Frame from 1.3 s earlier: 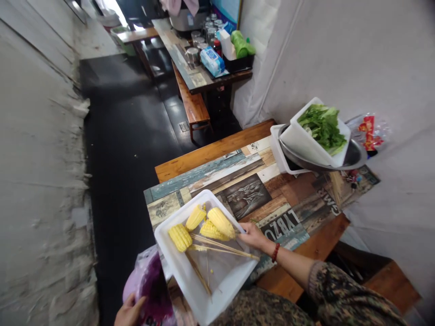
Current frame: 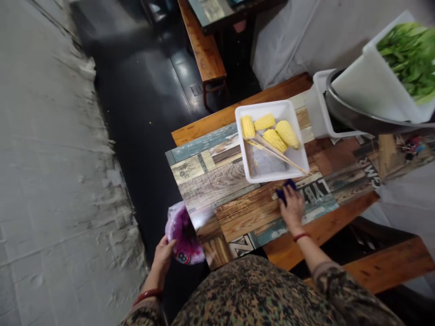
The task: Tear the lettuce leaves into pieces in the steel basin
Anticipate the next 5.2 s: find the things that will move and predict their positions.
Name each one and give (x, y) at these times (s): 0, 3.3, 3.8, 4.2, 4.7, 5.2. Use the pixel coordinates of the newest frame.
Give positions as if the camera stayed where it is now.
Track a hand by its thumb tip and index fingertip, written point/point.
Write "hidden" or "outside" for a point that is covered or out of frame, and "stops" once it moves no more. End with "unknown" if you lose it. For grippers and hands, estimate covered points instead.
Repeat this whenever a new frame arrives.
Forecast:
purple bin with plastic liner: (184, 235) (184, 253) (182, 256) (181, 260) (175, 255) (176, 254)
blue cloth: (285, 189) (272, 199) (280, 219) (200, 259) (200, 229) (184, 168)
left hand: (178, 239)/(176, 235) (170, 271)/(166, 263) unknown
right hand: (281, 199)/(283, 187) (261, 209)/(251, 197) (274, 227)/(274, 212) (213, 255)/(204, 246) (215, 220)/(201, 214) (199, 178)/(189, 171)

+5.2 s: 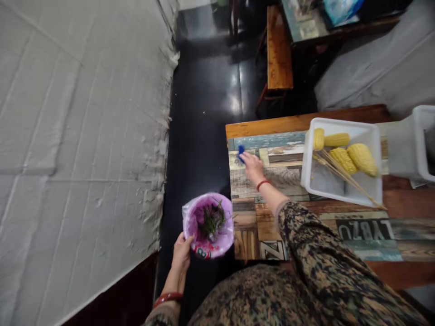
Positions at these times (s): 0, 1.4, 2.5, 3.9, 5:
white tray of corn and skewers: (343, 163) (343, 163) (343, 163) (283, 178) (276, 164)
purple bin with plastic liner: (209, 225) (213, 194) (220, 195) hidden hidden
blue cloth: (241, 153) (267, 200) (248, 232) (375, 195) outside
left hand: (196, 235)/(193, 231) (207, 204)/(205, 204) (233, 196)/(230, 190) (276, 208)/(264, 205) (370, 170)/(346, 165)
right hand: (252, 167)/(245, 157) (265, 210)/(258, 197) (261, 237)/(254, 228) (396, 198)/(384, 187) outside

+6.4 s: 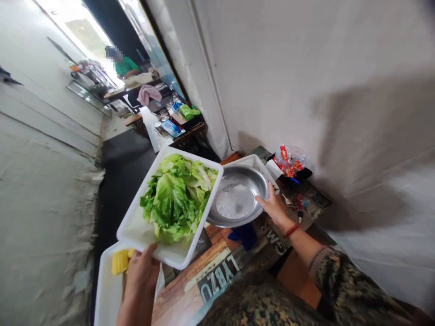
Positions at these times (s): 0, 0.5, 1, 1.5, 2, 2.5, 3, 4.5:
white tray of lettuce: (172, 205) (172, 299) (207, 293) (203, 290) stops
steel basin: (236, 197) (241, 188) (210, 218) (167, 259) (121, 287) stops
lettuce leaf: hidden hidden hidden hidden hidden hidden (149, 289) outside
left hand: (158, 241)/(152, 235) outside outside/(181, 325) outside outside unknown
right hand: (258, 196)/(265, 183) (257, 204)/(260, 202) unknown

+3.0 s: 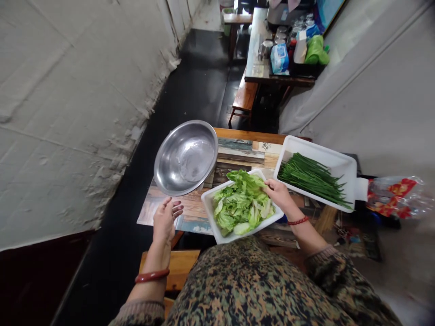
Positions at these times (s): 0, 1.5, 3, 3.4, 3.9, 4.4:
lettuce leaf: (247, 185) (173, 169) (173, 169) (173, 169) (179, 172) (184, 173)
lettuce leaf with pale stem: hidden hidden (224, 205) (188, 168) (191, 170) (193, 171)
left hand: (174, 199)/(172, 197) (199, 215)/(200, 212) (210, 201)/(217, 198) (183, 177)/(184, 171) unknown
right hand: (261, 187)/(261, 189) (238, 208)/(232, 205) (241, 187)/(239, 180) (264, 210)/(266, 206) (255, 220)/(256, 220) (259, 214)/(258, 213)

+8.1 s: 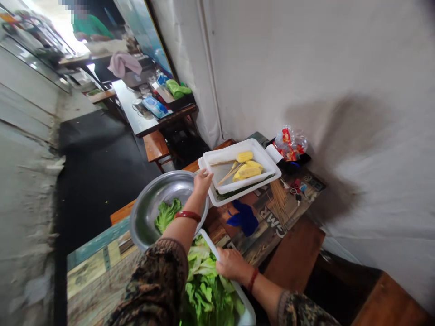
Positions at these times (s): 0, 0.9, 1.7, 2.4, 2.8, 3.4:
white tray of lettuce: (211, 290) outside outside outside outside outside
steel basin: (167, 208) (167, 208) (190, 231) (193, 241) stops
right hand: (220, 264)/(218, 258) (165, 323)/(168, 317) (204, 279)/(197, 273) (146, 325)/outside outside outside

